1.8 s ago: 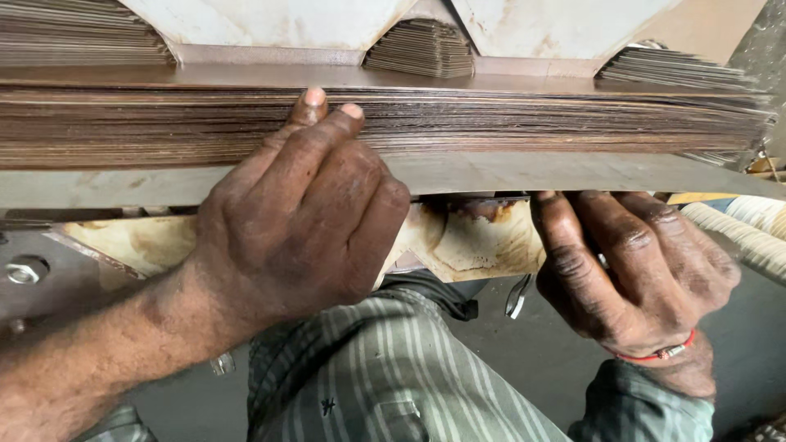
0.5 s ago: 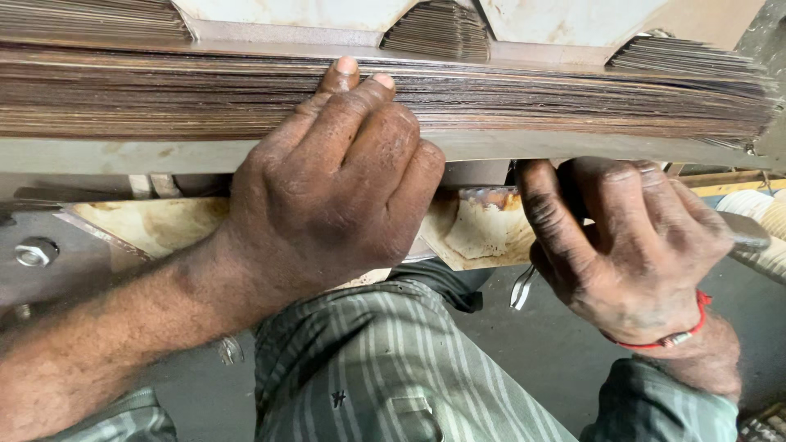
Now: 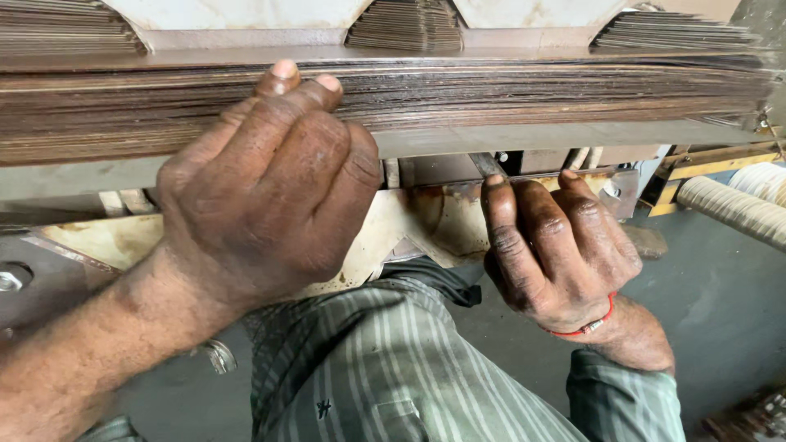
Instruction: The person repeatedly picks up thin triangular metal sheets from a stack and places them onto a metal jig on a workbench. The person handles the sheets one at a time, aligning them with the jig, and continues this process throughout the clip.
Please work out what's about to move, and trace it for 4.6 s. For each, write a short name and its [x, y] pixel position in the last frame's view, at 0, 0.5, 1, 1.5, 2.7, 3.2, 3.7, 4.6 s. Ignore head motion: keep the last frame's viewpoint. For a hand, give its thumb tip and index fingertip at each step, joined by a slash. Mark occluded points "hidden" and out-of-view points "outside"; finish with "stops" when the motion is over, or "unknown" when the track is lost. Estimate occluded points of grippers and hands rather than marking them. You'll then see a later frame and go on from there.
long grey steel sheet: [411, 142] [417, 137] [402, 105] [392, 127] hidden hidden hidden hidden
flat metal file: [565, 206] [530, 153] hidden hidden [643, 144] stops
yellow-stained notched steel sheet: [399, 215] [399, 215] [399, 215] [399, 215] [399, 215] [412, 227] [416, 226] [423, 234]
left hand: [360, 125]/[351, 135] [338, 130]/[359, 111] [334, 122]/[371, 92] outside [298, 264]/[227, 199] [371, 287]/[354, 188] [376, 267]/[352, 195] [373, 269]/[354, 185]
right hand: [521, 213]/[497, 181] [562, 194]/[558, 175] [741, 74]/[734, 70] [601, 137]/[601, 137] [460, 252]/[480, 203] [449, 274]/[450, 203] [452, 272]/[442, 195] [447, 266]/[442, 188]

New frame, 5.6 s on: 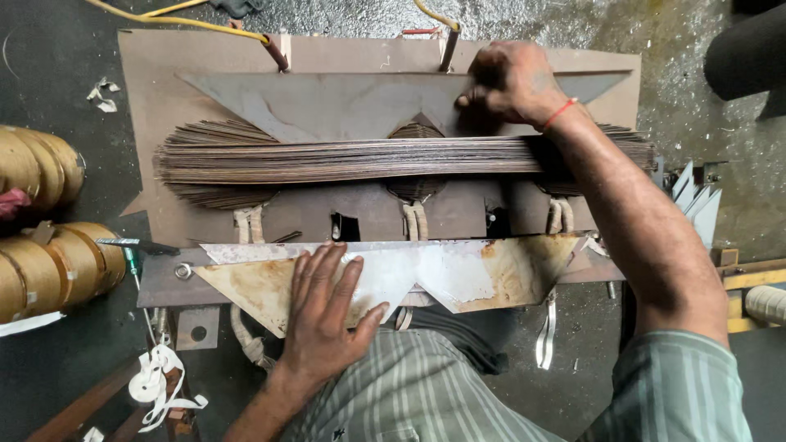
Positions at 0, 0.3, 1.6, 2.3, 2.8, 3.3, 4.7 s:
yellow-stained notched steel sheet: [415, 264] [416, 277] [433, 246] [446, 236] [504, 198] [499, 176] [571, 171]
pale grey notched steel sheet: [415, 95] [409, 115] [395, 303] [399, 291] stops
left hand: [382, 308]/[359, 257] [250, 266]/[177, 203] [222, 292]/[197, 292] [380, 250]/[390, 235] [496, 217]/[516, 198] [540, 183]/[559, 173] [625, 183]/[658, 166]
right hand: [444, 102]/[461, 66] [551, 158]/[566, 160] [547, 258]/[551, 251] [495, 252]/[502, 237] [594, 232]/[638, 223] [598, 194]/[623, 191] [610, 196]/[624, 190]

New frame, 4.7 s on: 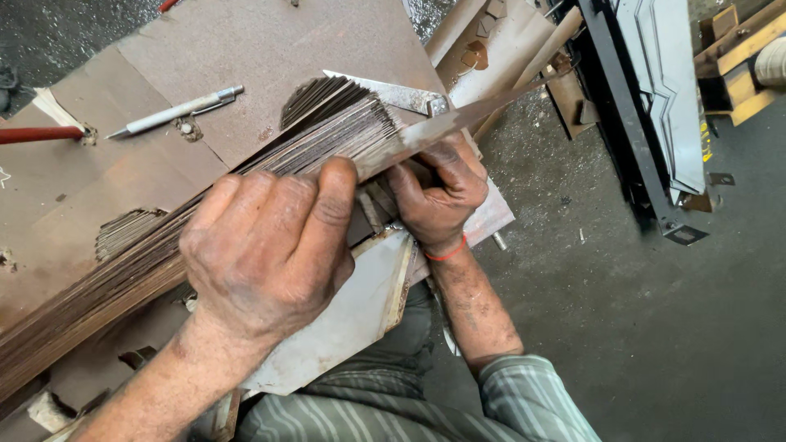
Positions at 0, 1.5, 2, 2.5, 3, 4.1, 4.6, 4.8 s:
yellow-stained notched steel sheet: [264, 209] [161, 302] [138, 306] [147, 298] hidden hidden hidden hidden
pale grey notched steel sheet: [295, 344] [295, 344] [295, 344] [295, 344] [270, 310] [275, 437] [289, 425] [273, 419]
brown-stained notched steel sheet: hidden hidden hidden hidden hidden [169, 409] [194, 388] [214, 388]
left hand: [318, 208]/[333, 166] [25, 360]/[25, 368] [48, 371]/[41, 377] [72, 359]/[62, 361] [238, 415]/[170, 367] outside outside outside
right hand: [399, 156]/[409, 140] [427, 151]/[421, 133] [371, 159]/[376, 158] [351, 166]/[342, 172] [274, 397]/[229, 341] outside [281, 390]/[232, 318] [293, 361]/[250, 319]

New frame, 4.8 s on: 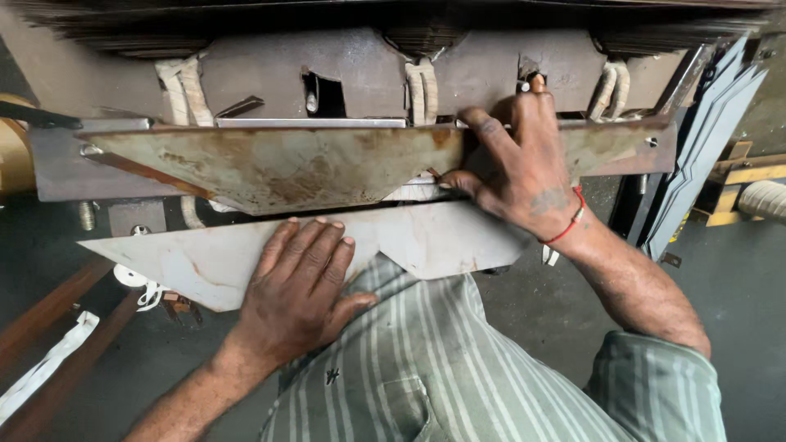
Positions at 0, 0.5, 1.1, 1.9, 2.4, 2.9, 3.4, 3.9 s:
brown-stained notched steel sheet: [424, 150] [427, 122] [206, 76] outside outside outside outside outside
left hand: [368, 299]/[346, 241] [218, 169]/[98, 74] [79, 163]/[41, 117] [53, 155]/[31, 66] [66, 130]/[54, 83] [78, 129]/[39, 84] [65, 143]/[22, 100] [58, 121]/[28, 103]
right hand: [453, 182]/[471, 112] [472, 106]/[480, 89] [441, 99]/[440, 74] outside outside outside outside outside

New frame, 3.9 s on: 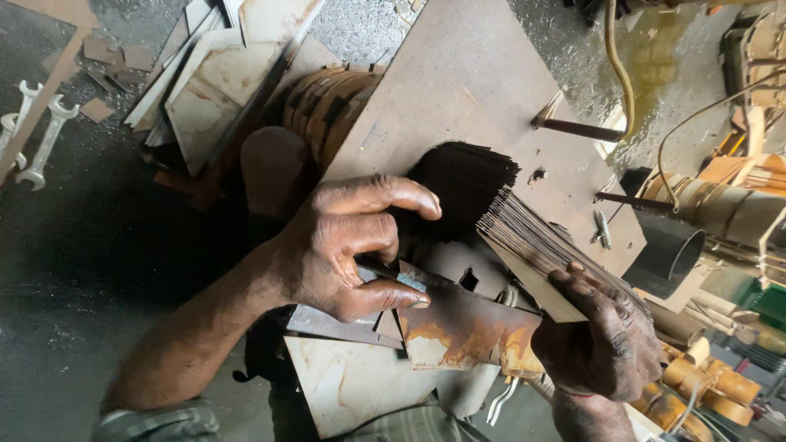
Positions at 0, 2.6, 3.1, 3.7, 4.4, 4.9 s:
brown-stained notched steel sheet: [571, 304] [514, 284] [503, 273] hidden hidden hidden
orange-rusted notched steel sheet: [491, 329] [491, 329] [491, 329] [492, 327] [475, 324] [520, 337]
right hand: [568, 274]/[579, 286] [589, 324]/[596, 327] [579, 320]/[578, 321] [493, 379]/[524, 323] [486, 389]/[522, 334] [592, 381]/[600, 376]

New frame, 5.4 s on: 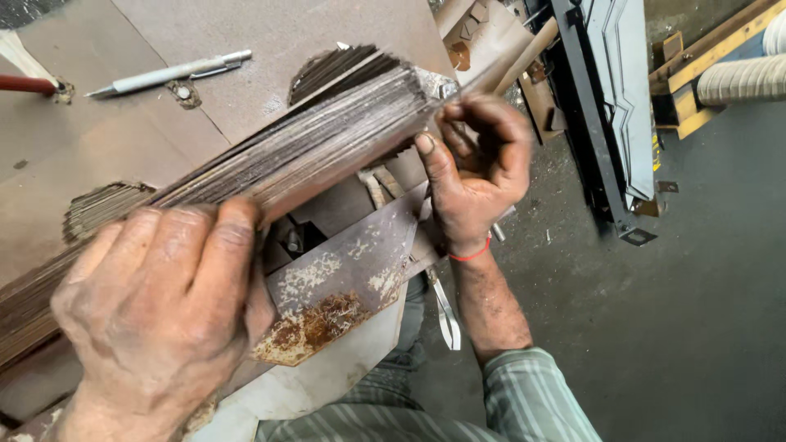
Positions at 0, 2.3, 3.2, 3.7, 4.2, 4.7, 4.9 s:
orange-rusted notched steel sheet: [252, 209] [143, 282] [159, 263] [161, 255] hidden hidden hidden
rust-speckled notched steel sheet: [252, 325] [252, 325] [252, 325] [252, 325] [235, 315] [228, 332] [238, 322]
left hand: [240, 236]/[239, 201] [32, 391]/outside [13, 369]/[9, 370] [39, 351]/[34, 350] [244, 391]/[161, 330] [225, 414]/[161, 335] [251, 410]/[163, 328]

